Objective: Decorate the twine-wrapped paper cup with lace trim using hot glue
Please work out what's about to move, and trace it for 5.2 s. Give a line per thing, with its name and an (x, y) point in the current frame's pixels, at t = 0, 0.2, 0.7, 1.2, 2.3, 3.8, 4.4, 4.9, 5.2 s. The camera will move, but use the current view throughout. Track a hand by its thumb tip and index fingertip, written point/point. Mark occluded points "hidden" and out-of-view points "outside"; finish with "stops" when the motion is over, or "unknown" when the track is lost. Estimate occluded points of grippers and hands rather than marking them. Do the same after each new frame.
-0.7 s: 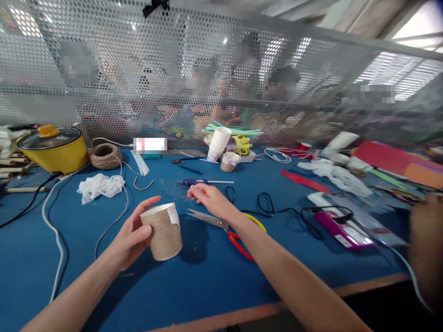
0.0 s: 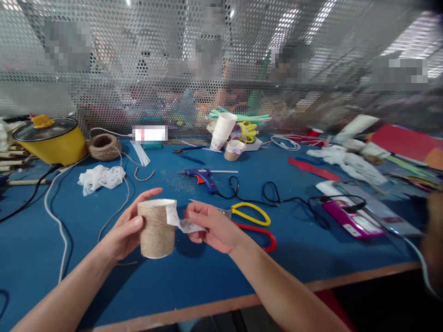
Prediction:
twine-wrapped paper cup: (157, 230) (157, 224) (154, 224) (155, 230) (173, 224) (173, 241) (174, 241) (174, 246) (173, 248)
white lace strip: (181, 222) (186, 215) (177, 223) (174, 239) (168, 221) (171, 228) (172, 230) (173, 236) (173, 239)
left hand: (143, 217)/(160, 191) (148, 213)/(159, 190) (148, 205)/(161, 192) (139, 199)/(173, 203) (155, 226)/(158, 218) (161, 215)/(163, 214) (165, 223)/(157, 230) (167, 228)/(158, 232) (167, 229)/(158, 233)
right hand: (187, 213)/(191, 219) (197, 205)/(199, 214) (189, 213)/(188, 218) (181, 230)/(180, 236) (186, 222)/(181, 225) (186, 233)/(188, 237) (185, 235)/(184, 238) (187, 242)/(187, 245) (187, 246)/(189, 249)

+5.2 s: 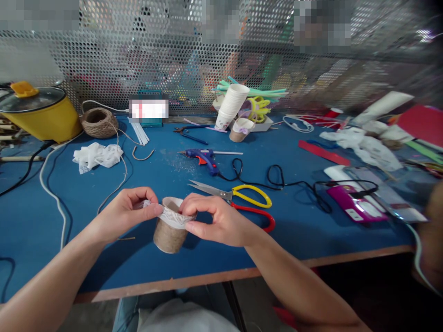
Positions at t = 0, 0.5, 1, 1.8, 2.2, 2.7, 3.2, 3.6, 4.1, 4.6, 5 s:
twine-wrapped paper cup: (171, 227) (170, 234) (169, 242) (176, 230) (178, 230) (178, 232) (179, 228) (179, 230) (179, 230) (178, 234) (179, 228)
white lace strip: (172, 218) (171, 222) (171, 219) (177, 209) (177, 209) (179, 215) (180, 213) (180, 217) (180, 217) (178, 214) (179, 213)
right hand: (186, 225)/(188, 228) (188, 231)/(189, 230) (187, 227)/(184, 224) (200, 209)/(186, 202) (200, 204)/(183, 202) (201, 200)/(184, 210) (208, 182)/(185, 200) (203, 196)/(178, 211) (209, 193)/(181, 208) (215, 186)/(189, 205) (180, 214)/(177, 205)

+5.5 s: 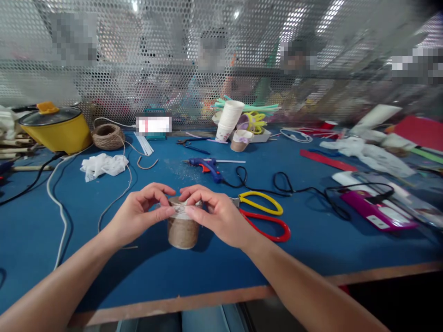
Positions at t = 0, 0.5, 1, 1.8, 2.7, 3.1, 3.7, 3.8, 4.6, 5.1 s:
twine-wrapped paper cup: (183, 227) (183, 234) (181, 236) (183, 239) (183, 247) (180, 241) (173, 221) (173, 222) (167, 221) (170, 228)
white lace strip: (181, 211) (181, 218) (183, 217) (186, 221) (187, 227) (183, 222) (174, 204) (174, 204) (170, 204) (173, 211)
left hand: (174, 210)/(166, 212) (175, 213)/(165, 214) (173, 211)/(162, 213) (176, 214)/(164, 215) (180, 218)/(166, 219) (179, 216)/(166, 216) (168, 200)/(156, 201) (169, 201)/(157, 202) (161, 198)/(150, 198) (165, 205)/(154, 205)
right hand: (186, 208)/(189, 212) (186, 214)/(187, 217) (196, 200)/(194, 199) (194, 195)/(200, 205) (185, 205)/(197, 211) (190, 203)/(192, 207) (193, 210)/(194, 213) (192, 215)/(195, 219) (198, 189)/(204, 199) (194, 210)/(185, 195)

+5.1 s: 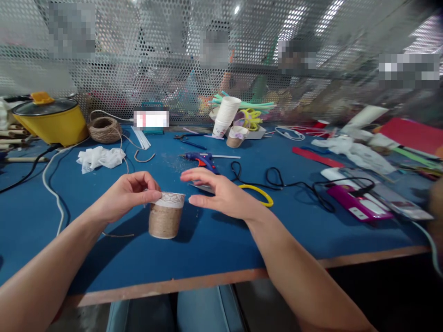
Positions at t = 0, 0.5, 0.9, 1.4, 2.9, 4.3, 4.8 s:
twine-wrapped paper cup: (166, 216) (172, 221) (177, 220) (178, 226) (163, 187) (158, 189) (159, 187)
white lace strip: (170, 200) (169, 205) (169, 203) (170, 211) (178, 196) (164, 201) (164, 196)
left hand: (162, 194)/(152, 194) (161, 183)/(160, 191) (165, 199)/(159, 200) (163, 210)/(158, 211) (173, 192)/(160, 169) (157, 177)/(165, 179) (158, 173)/(165, 176)
right hand: (189, 199)/(181, 185) (176, 211)/(186, 214) (181, 209)/(190, 210) (184, 215)/(189, 216) (177, 197)/(181, 198) (190, 200)/(199, 203) (190, 204)/(196, 205)

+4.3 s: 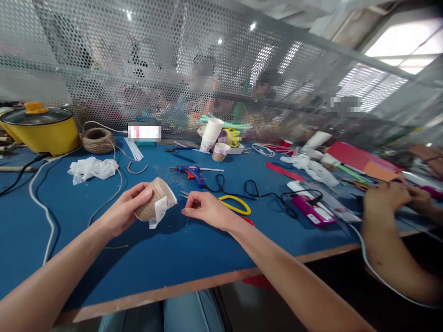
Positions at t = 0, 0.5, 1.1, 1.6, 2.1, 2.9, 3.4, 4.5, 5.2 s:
twine-wrapped paper cup: (154, 200) (155, 198) (162, 192) (160, 195) (153, 194) stops
white lace strip: (159, 211) (159, 207) (165, 204) (165, 210) (157, 205) (156, 204) (155, 205) (157, 207) (155, 209)
blue hot glue gun: (191, 172) (191, 172) (191, 172) (192, 169) (211, 182) (210, 195) (211, 196) (211, 192) (211, 192)
left hand: (155, 190)/(159, 191) (155, 185)/(159, 187) (162, 182)/(163, 184) (163, 194)/(162, 188) (157, 186)/(154, 188) (156, 186)/(151, 186) (157, 186)/(151, 187) (158, 188)/(152, 187) (159, 190)/(153, 186)
right hand: (181, 210)/(189, 212) (181, 213)/(186, 214) (195, 183)/(198, 189) (191, 173)/(191, 174) (200, 193)/(201, 193) (203, 205)/(208, 205) (203, 206)/(208, 205) (202, 200)/(209, 202) (201, 199)/(208, 202)

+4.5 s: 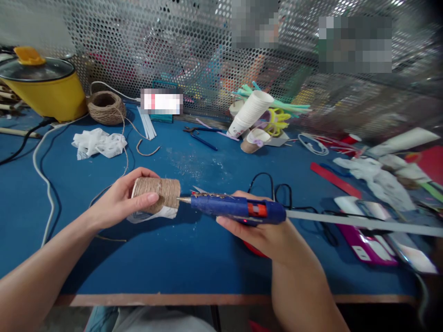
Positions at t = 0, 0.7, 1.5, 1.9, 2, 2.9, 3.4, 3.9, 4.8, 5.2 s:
twine-wrapped paper cup: (156, 196) (156, 196) (156, 196) (156, 197) (156, 197) (155, 195) (155, 196) (155, 195) (163, 198) (164, 202)
white lace strip: (159, 214) (155, 218) (153, 219) (153, 220) (153, 221) (153, 220) (153, 221) (155, 218) (163, 210) (168, 212)
blue hot glue gun: (235, 208) (235, 212) (237, 212) (237, 213) (239, 209) (235, 212) (237, 208) (236, 183) (219, 171) (227, 179)
left hand: (162, 193)/(157, 183) (162, 196)/(158, 183) (161, 200)/(159, 180) (159, 200)/(159, 181) (159, 200)/(159, 181) (161, 197)/(158, 181) (160, 198)/(158, 182) (157, 196)/(158, 179) (156, 190)/(162, 186) (161, 190)/(168, 191)
right hand: (219, 216)/(228, 220) (218, 219)/(228, 224) (220, 220)/(229, 224) (220, 221)/(230, 226) (221, 219)/(230, 223) (218, 220)/(227, 225) (220, 219)/(227, 222) (224, 196)/(223, 193) (221, 172)/(225, 177) (180, 219)/(181, 216)

